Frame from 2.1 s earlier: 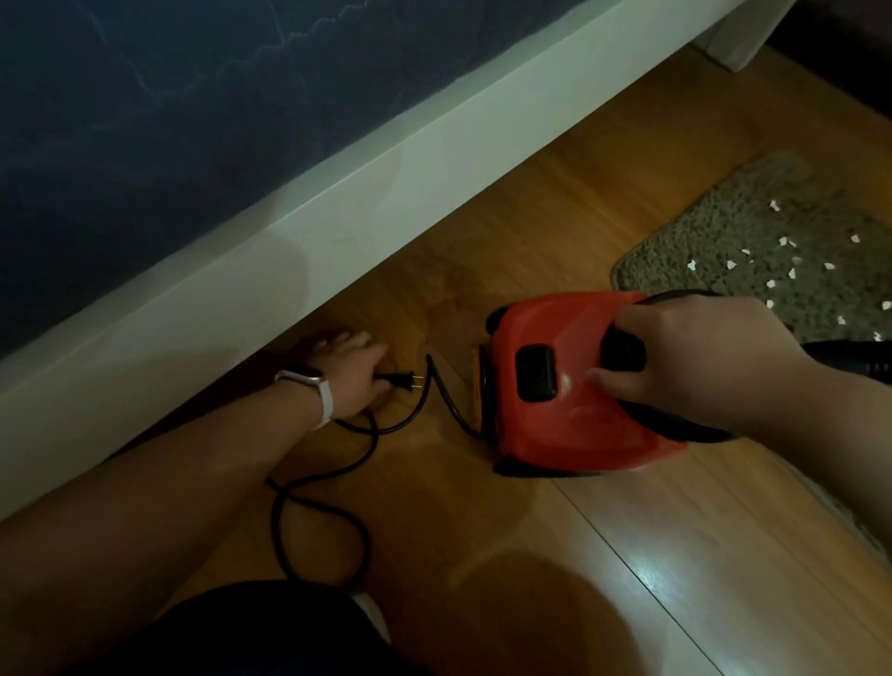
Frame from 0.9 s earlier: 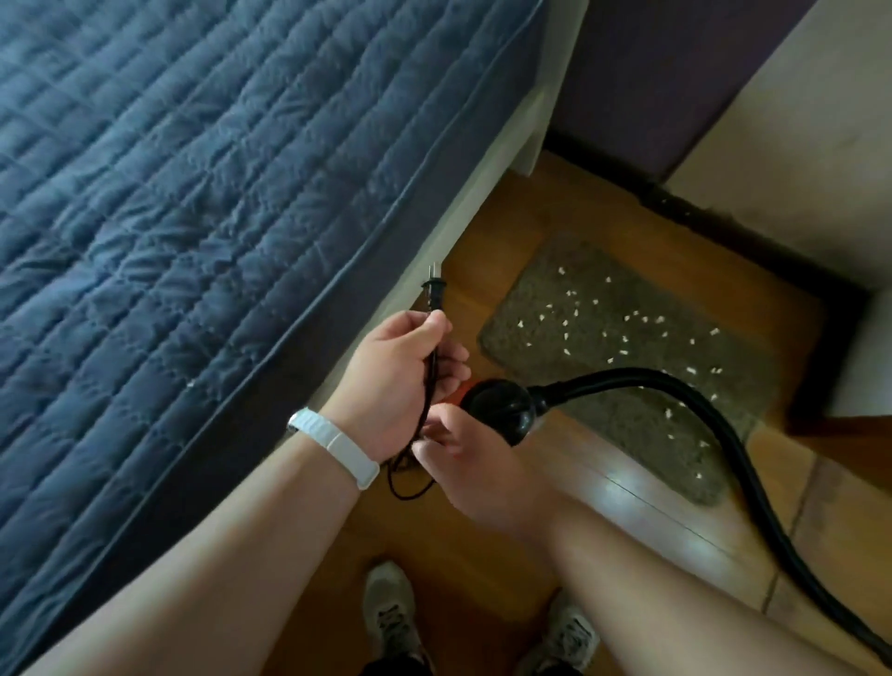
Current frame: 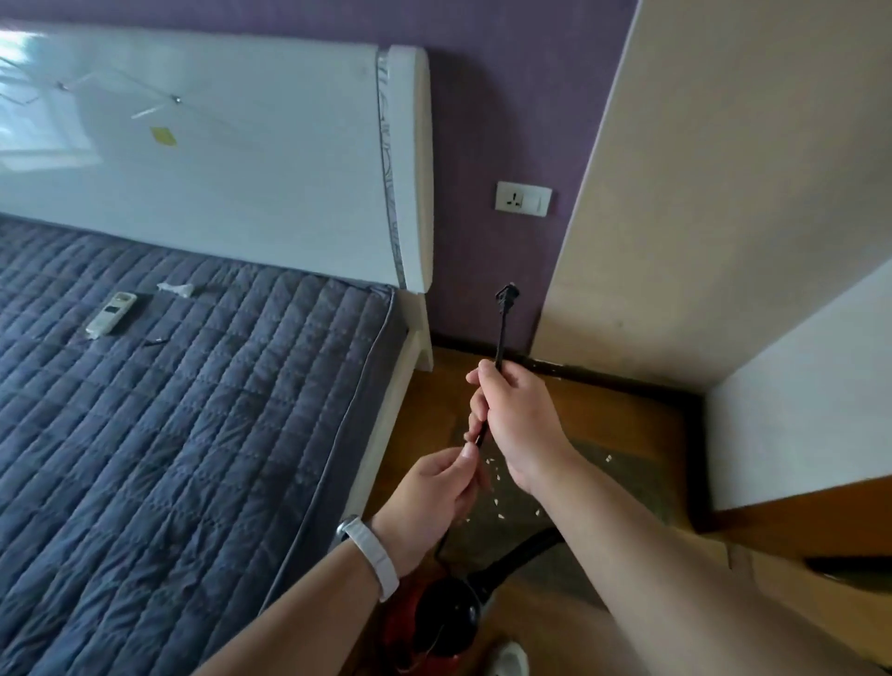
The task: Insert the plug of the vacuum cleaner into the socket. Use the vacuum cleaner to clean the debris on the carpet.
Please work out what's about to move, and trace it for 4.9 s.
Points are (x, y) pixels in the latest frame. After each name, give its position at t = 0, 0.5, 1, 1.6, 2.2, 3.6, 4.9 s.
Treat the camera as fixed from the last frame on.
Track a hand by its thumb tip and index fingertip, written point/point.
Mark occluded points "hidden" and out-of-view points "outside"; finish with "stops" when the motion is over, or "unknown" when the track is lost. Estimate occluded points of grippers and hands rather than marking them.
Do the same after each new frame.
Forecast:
black power plug with cord: (507, 295) (571, 230) (513, 195) (500, 194) (502, 199) (510, 201) hidden
left hand: (473, 443)/(487, 489) (510, 325)/(479, 346) (461, 261)/(440, 273) (465, 243)/(448, 258) (460, 246)/(449, 261) (470, 307)/(472, 288) (440, 541)/(429, 506)
right hand: (485, 360)/(465, 381) (563, 251)/(539, 280) (514, 210)/(501, 220) (512, 210)/(501, 219) (511, 220)/(500, 225) (511, 293)/(525, 280) (502, 530)/(506, 502)

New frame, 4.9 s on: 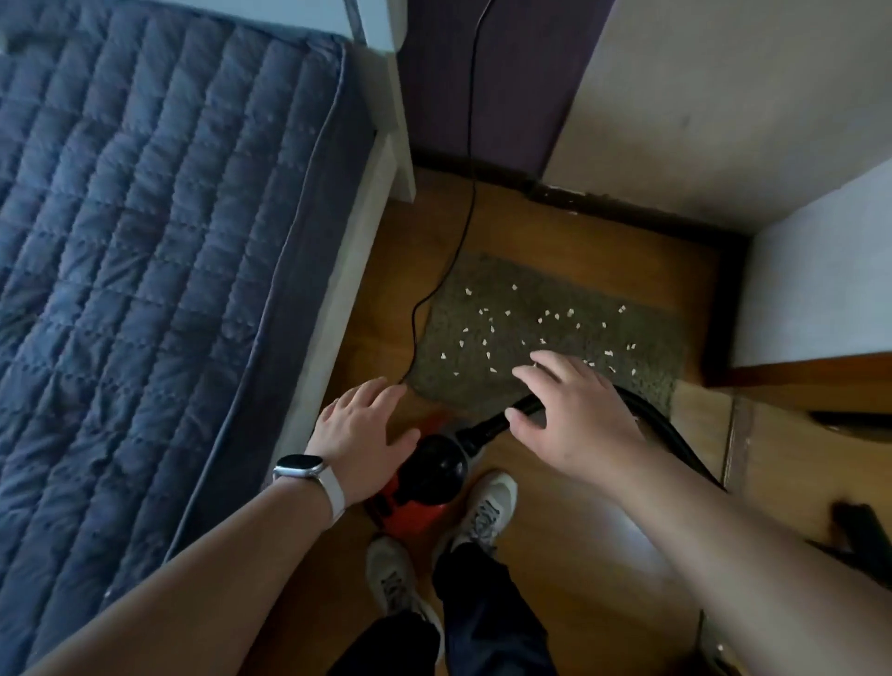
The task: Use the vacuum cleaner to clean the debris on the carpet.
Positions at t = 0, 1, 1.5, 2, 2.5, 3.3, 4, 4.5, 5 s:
red canister vacuum cleaner: (422, 477) (422, 477) (422, 477) (419, 481) (420, 485) (408, 488) (369, 506) (368, 501) (359, 502)
left hand: (419, 419)/(403, 372) (445, 532)/(420, 509) (389, 517)/(375, 482) (369, 499)/(370, 507) (380, 520)/(378, 527) (274, 545)/(274, 545) (310, 542)/(305, 533) (351, 531)/(323, 509) (346, 528)/(318, 510)
right hand: (508, 407)/(515, 367) (512, 515)/(500, 477) (424, 507)/(410, 480) (410, 500)/(418, 481) (409, 502)/(415, 480) (393, 498)/(400, 477) (351, 509)/(362, 495) (343, 508)/(353, 490) (336, 504)/(349, 490)

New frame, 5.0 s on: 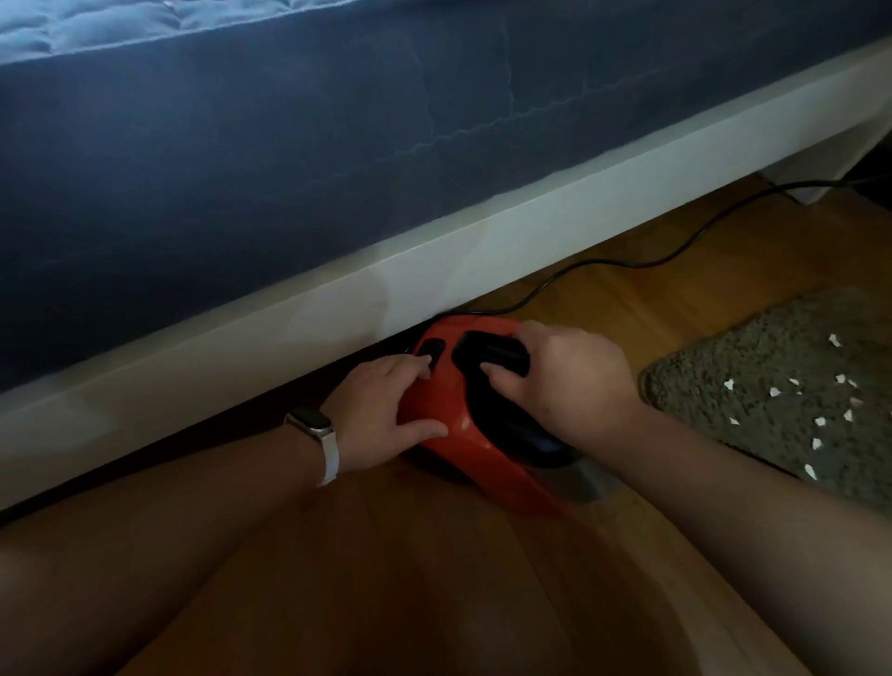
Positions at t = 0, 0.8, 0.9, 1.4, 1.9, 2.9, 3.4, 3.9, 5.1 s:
red canister vacuum cleaner: (495, 415) (458, 384) stops
left hand: (447, 426)/(433, 368) (669, 487)/(676, 435) (785, 541)/(792, 478) outside outside outside outside outside outside
right hand: (486, 362)/(526, 362) (734, 468)/(730, 397) (873, 520)/(866, 441) outside outside unknown

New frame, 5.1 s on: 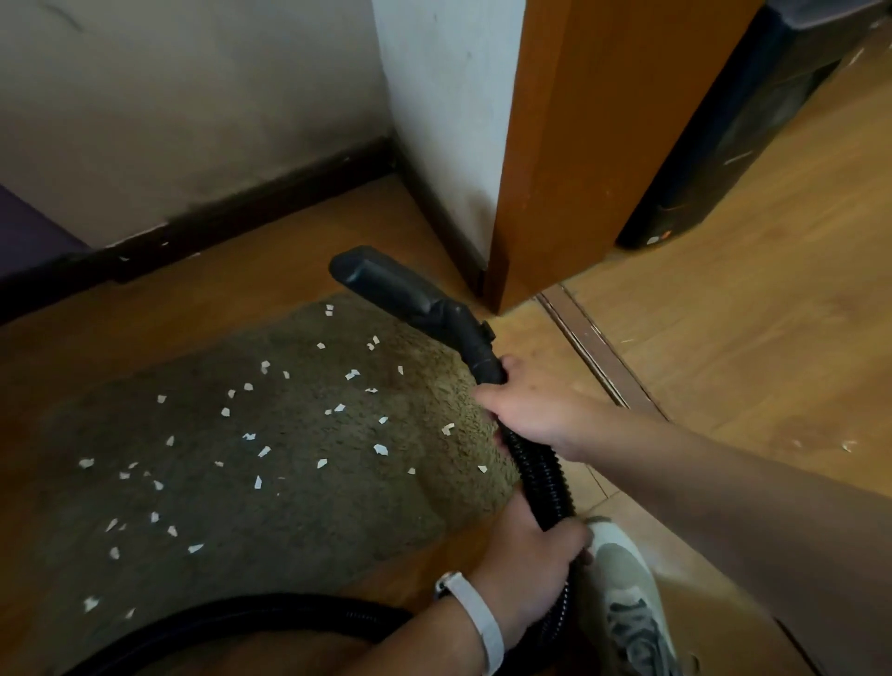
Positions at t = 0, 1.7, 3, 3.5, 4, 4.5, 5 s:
black vacuum hose with floor nozzle: (397, 290) (223, 430) (134, 552) (114, 528) (58, 614) (51, 632) (64, 638)
left hand: (588, 530)/(577, 508) (469, 467)/(461, 445) (170, 613)/(137, 611) outside outside outside outside/(60, 638)
right hand: (471, 395)/(479, 386) (362, 367)/(340, 364) (270, 438)/(256, 425) (239, 457)/(248, 429) (170, 520)/(181, 491) (145, 528)/(141, 497) (153, 539)/(183, 514)

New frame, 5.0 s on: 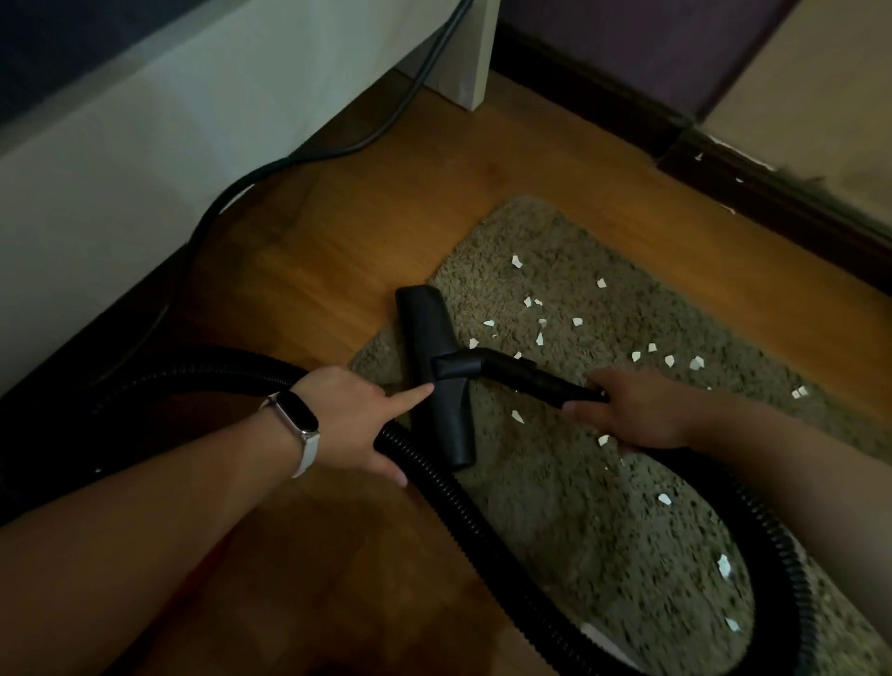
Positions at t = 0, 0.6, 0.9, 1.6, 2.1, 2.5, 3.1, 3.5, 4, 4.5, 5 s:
black vacuum hose with floor nozzle: (436, 374) (441, 377) (448, 374) (529, 340) (448, 346) (549, 331) (538, 358) (527, 380) (576, 402) (558, 380) (561, 327)
left hand: (417, 476)/(442, 374) (410, 467)/(424, 384) (412, 463)/(374, 410) (419, 449)/(374, 406) (417, 452)/(375, 407) (424, 469)/(410, 420) (475, 467)/(443, 416) (469, 455)/(431, 414) (470, 467)/(430, 427) (460, 476)/(421, 434) (459, 441)/(429, 394)
right hand: (563, 403)/(589, 411) (560, 423)/(579, 405) (571, 430)/(579, 407) (638, 408)/(649, 388) (565, 394)/(569, 370) (648, 407)/(661, 399) (654, 429)/(662, 406) (651, 448)/(655, 407) (697, 491)/(706, 449) (675, 462)/(685, 426) (663, 413)/(669, 389)

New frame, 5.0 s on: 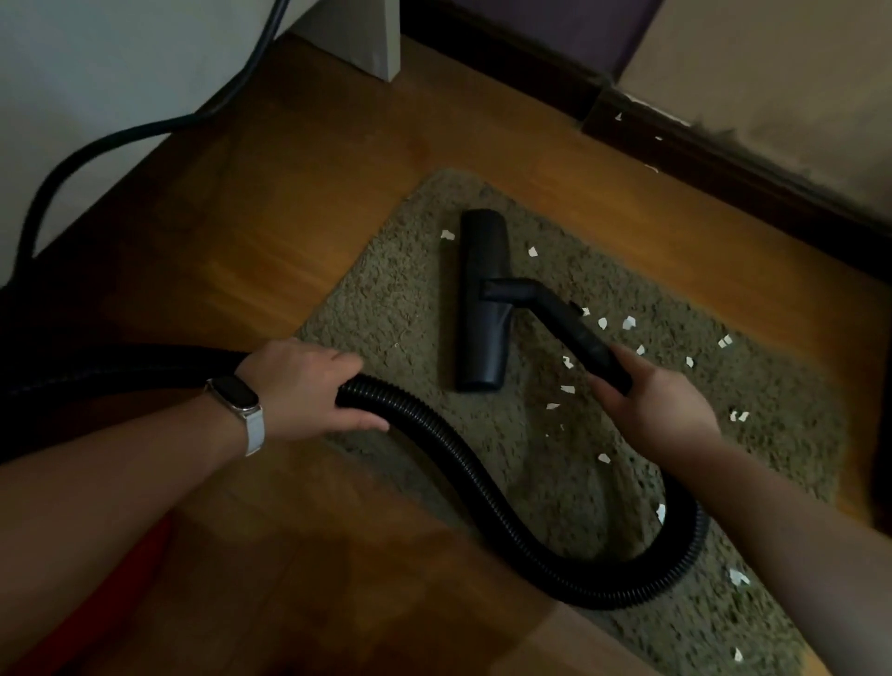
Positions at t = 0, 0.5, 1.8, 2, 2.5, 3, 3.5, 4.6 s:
black vacuum hose with floor nozzle: (484, 298) (445, 240) (493, 276) (518, 287) (559, 308) (545, 316) (594, 375) (641, 395)
left hand: (380, 426)/(356, 381) (372, 356)/(336, 335) (425, 431)/(403, 389) (434, 417)/(410, 375) (453, 408)/(420, 364) (482, 527)/(472, 467) (587, 494)/(521, 463) (612, 533)/(535, 466)
right hand: (591, 375)/(597, 351) (545, 288)/(555, 274) (585, 349)/(597, 337) (619, 357)/(626, 338) (656, 388)/(660, 371) (649, 373)/(654, 370) (706, 399)/(696, 360) (748, 434)/(738, 405)

